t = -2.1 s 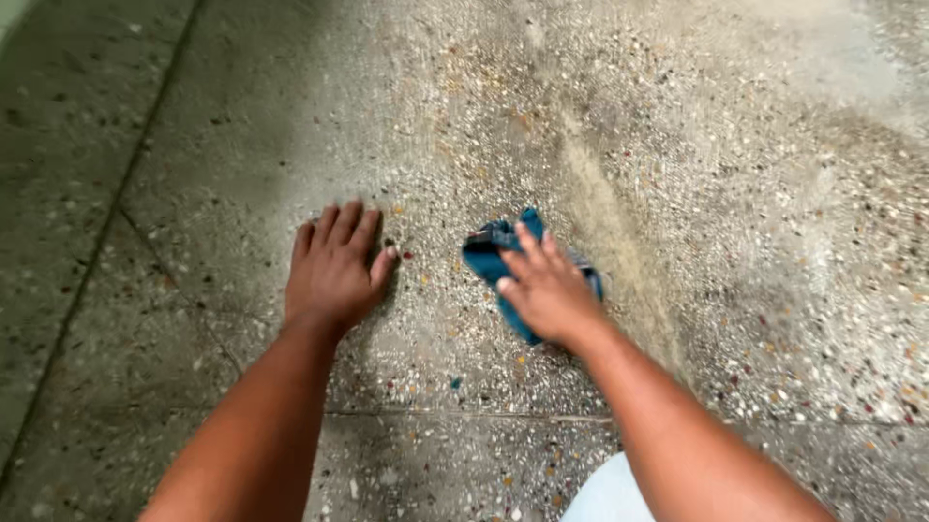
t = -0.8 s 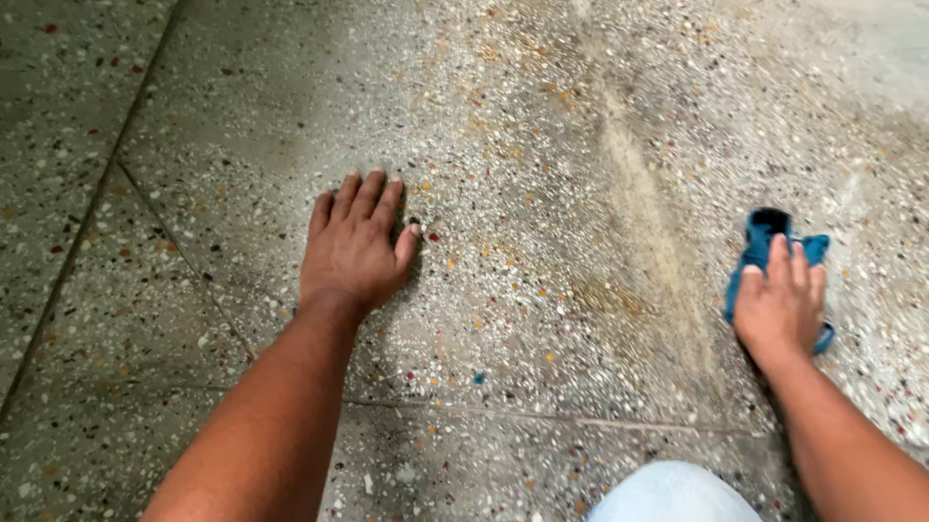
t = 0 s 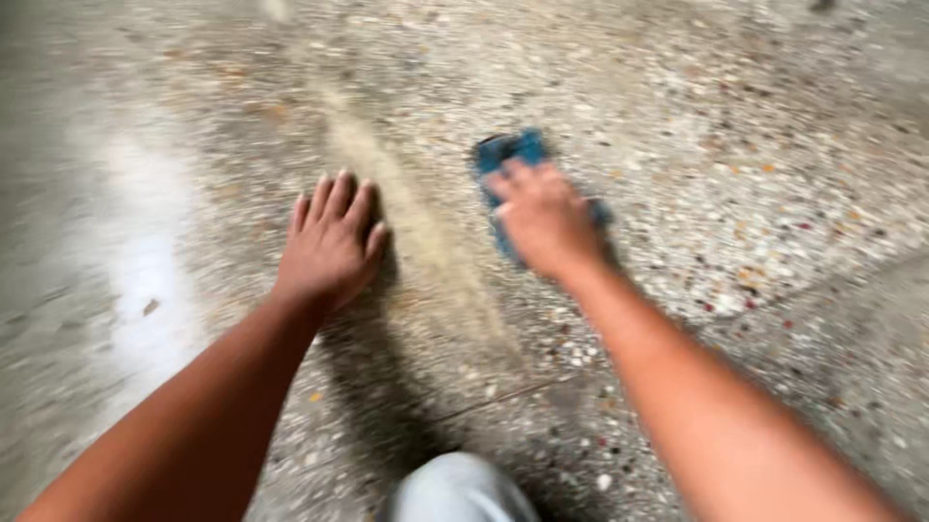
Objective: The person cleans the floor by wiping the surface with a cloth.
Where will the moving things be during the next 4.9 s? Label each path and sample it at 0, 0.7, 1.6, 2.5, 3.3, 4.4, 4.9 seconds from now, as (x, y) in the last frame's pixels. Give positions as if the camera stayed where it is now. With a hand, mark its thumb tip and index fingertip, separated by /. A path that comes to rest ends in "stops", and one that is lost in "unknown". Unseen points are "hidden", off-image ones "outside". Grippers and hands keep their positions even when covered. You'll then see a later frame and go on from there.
blue cloth: (534, 199) (479, 235) (652, 224) (725, 196) (482, 237) (649, 180) (472, 221)
left hand: (375, 224)/(352, 178) (405, 186)/(384, 143) (401, 183)/(382, 141) (402, 181)/(383, 139) (406, 186)/(384, 141) stops
right hand: (511, 212)/(498, 180) (465, 254)/(460, 227) (619, 225)/(634, 207) (683, 189)/(709, 162) (434, 267)/(453, 215) (596, 158)/(644, 127) (445, 219)/(453, 180)

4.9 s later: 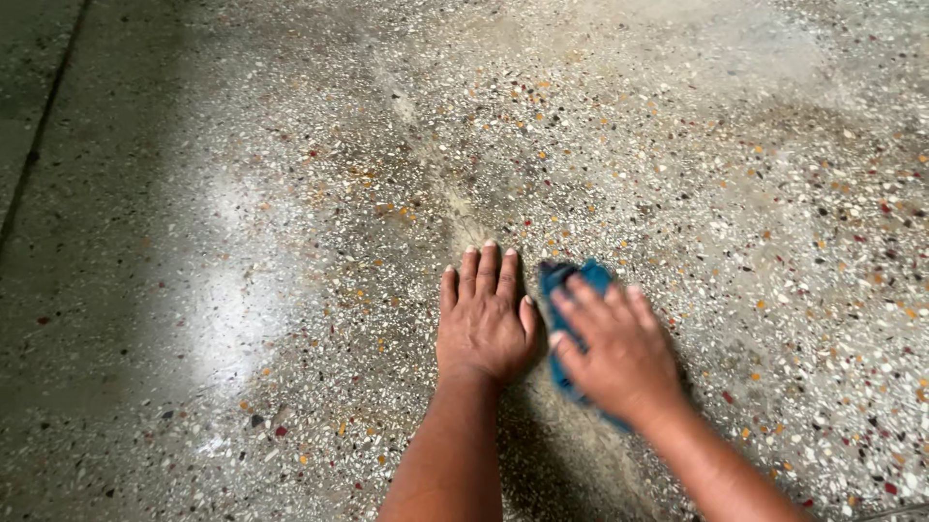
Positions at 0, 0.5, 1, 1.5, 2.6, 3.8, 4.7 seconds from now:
blue cloth: (592, 336) (595, 329) (598, 321) hidden (828, 338) (594, 371) (740, 332)

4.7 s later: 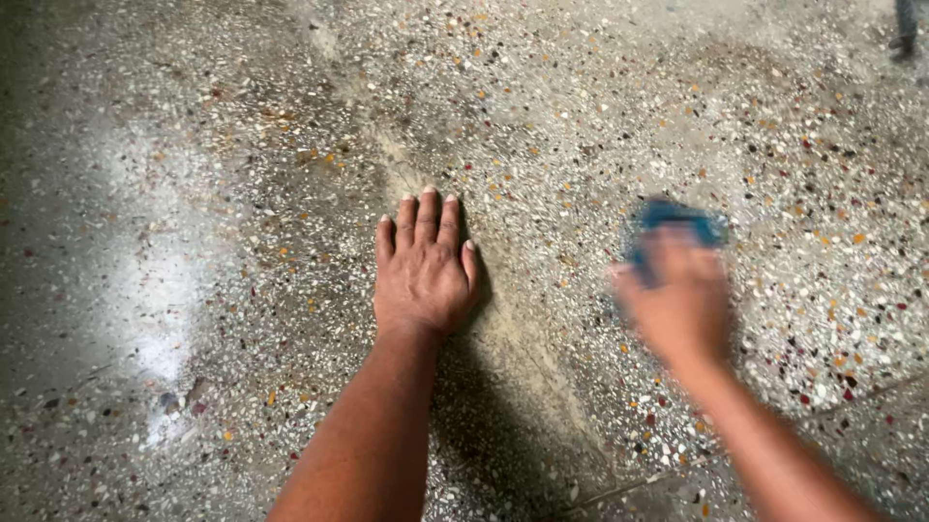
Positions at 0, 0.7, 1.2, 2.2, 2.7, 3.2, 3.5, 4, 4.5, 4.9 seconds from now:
blue cloth: (671, 268) (840, 258) (520, 303) (509, 329) (873, 288) (518, 307) (645, 277) (675, 285) (603, 234) (741, 136)
left hand: (468, 241)/(445, 192) (466, 239)/(445, 188) (468, 240)/(446, 190) (469, 240)/(448, 191) (468, 241)/(445, 191) (464, 239)/(443, 189) (467, 238)/(445, 190) (463, 240)/(444, 190) (471, 214)/(452, 164) (451, 112)/(427, 73)
right hand: (619, 277)/(658, 248) (786, 237)/(833, 223) (492, 319)/(515, 277) (465, 378)/(487, 307) (806, 271)/(847, 254) (481, 329)/(494, 282) (623, 291)/(623, 264) (628, 284)/(651, 251) (585, 251)/(587, 215) (693, 129)/(713, 102)

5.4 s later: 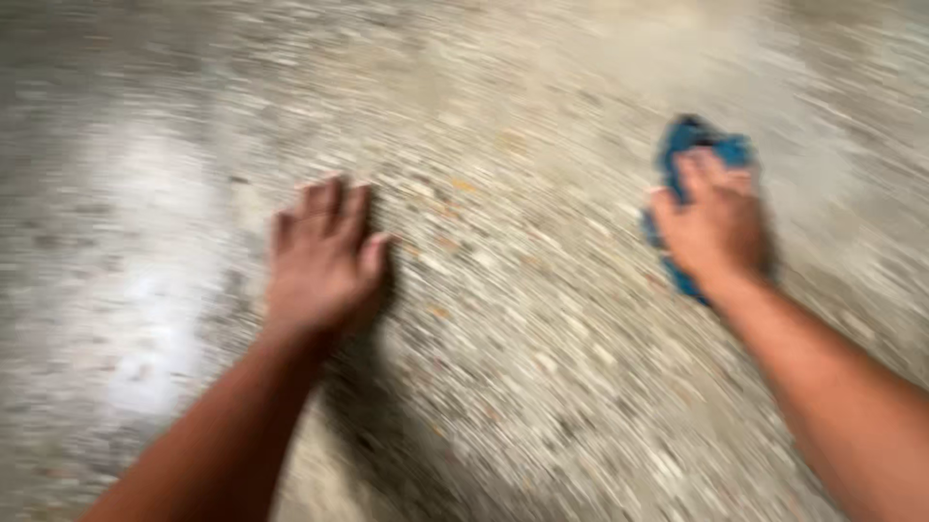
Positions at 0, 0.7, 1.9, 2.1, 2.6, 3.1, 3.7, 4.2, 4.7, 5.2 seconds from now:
blue cloth: (703, 207) (584, 62) (427, 20) outside (405, 44) (737, 48) outside (532, 35) (640, 1) (624, 15)
left hand: (377, 238)/(351, 183) (318, 127)/(279, 78) (301, 3)/outside (299, 6)/outside (298, 4)/outside (296, 2)/outside outside (301, 2)/outside (304, 10)/outside (331, 4)/outside
right hand: (649, 188)/(674, 150) (540, 64)/(568, 21) (392, 24)/outside outside (376, 54)/(379, 13) outside outside (501, 37)/(523, 7) (603, 1)/outside (586, 4)/outside

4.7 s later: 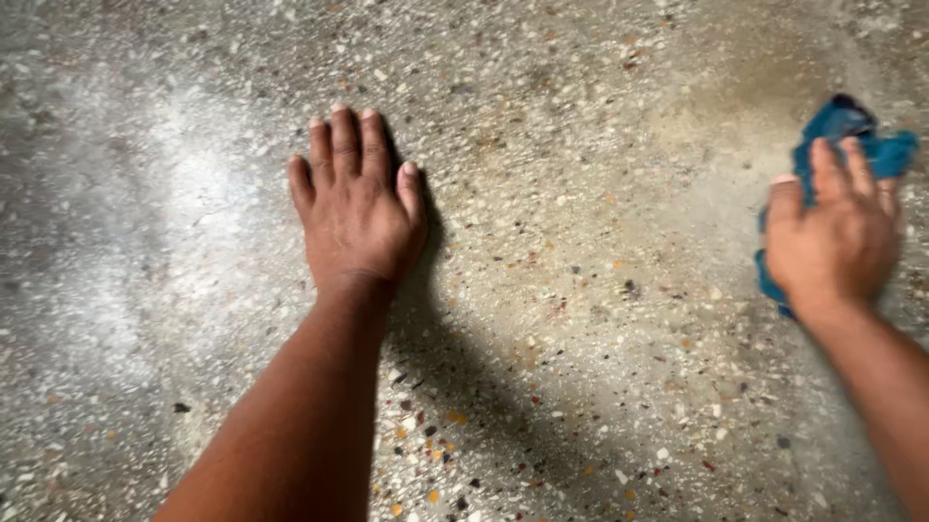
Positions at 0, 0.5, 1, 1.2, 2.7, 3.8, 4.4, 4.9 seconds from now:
blue cloth: (827, 200) (797, 204) (800, 202) (805, 194) (885, 184) (718, 120) (714, 259) (874, 188)
left hand: (400, 165)/(355, 111) (434, 171)/(400, 111) (565, 166)/(536, 104) (563, 171)/(538, 111) (574, 162)/(551, 103) stops
right hand: (775, 183)/(808, 145) (751, 181)/(788, 145) (748, 184)/(789, 146) (741, 187)/(783, 146) (844, 158)/(897, 122) (675, 119)/(683, 82) (655, 255)/(683, 200) (804, 183)/(861, 146)

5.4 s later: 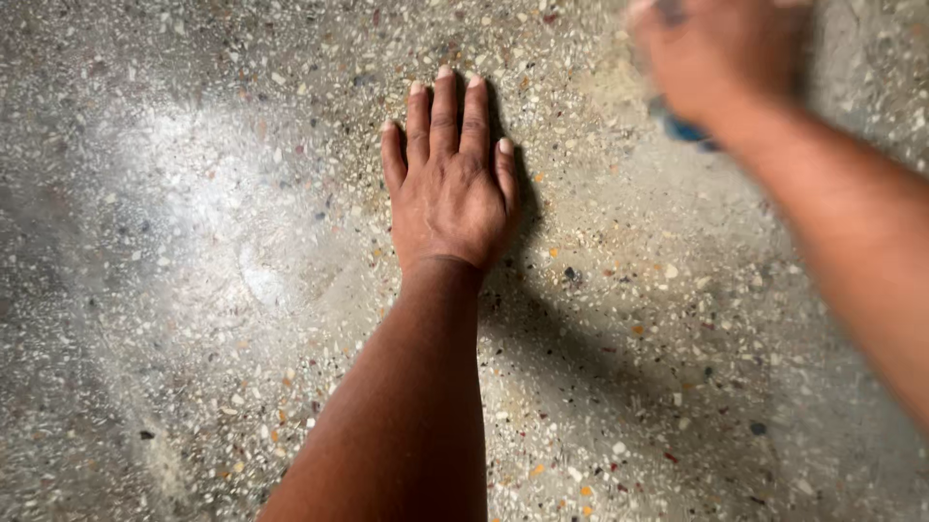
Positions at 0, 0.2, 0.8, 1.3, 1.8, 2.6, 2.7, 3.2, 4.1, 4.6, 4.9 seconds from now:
blue cloth: (711, 65) (863, 123) (689, 109) (700, 124) (628, 209) (566, 275) (588, 200) (922, 442) (786, 428) (598, 416) (642, 437)
left hand: (497, 138)/(469, 75) (502, 140)/(471, 74) (495, 144)/(465, 81) (498, 131)/(465, 62) (520, 41)/outside (489, 92)/(498, 11) (483, 95)/(489, 20) (487, 91)/(498, 4) (542, 273)/(541, 191) (540, 282)/(549, 200) (535, 279)/(539, 200)
right hand: (648, 21)/(672, 17) (779, 102)/(834, 43) (611, 115)/(633, 51) (609, 141)/(645, 74) (539, 204)/(601, 153) (503, 244)/(562, 187) (526, 179)/(574, 119) (884, 378)/outside (737, 391)/(781, 350) (569, 401)/(620, 364) (598, 429)/(647, 388)

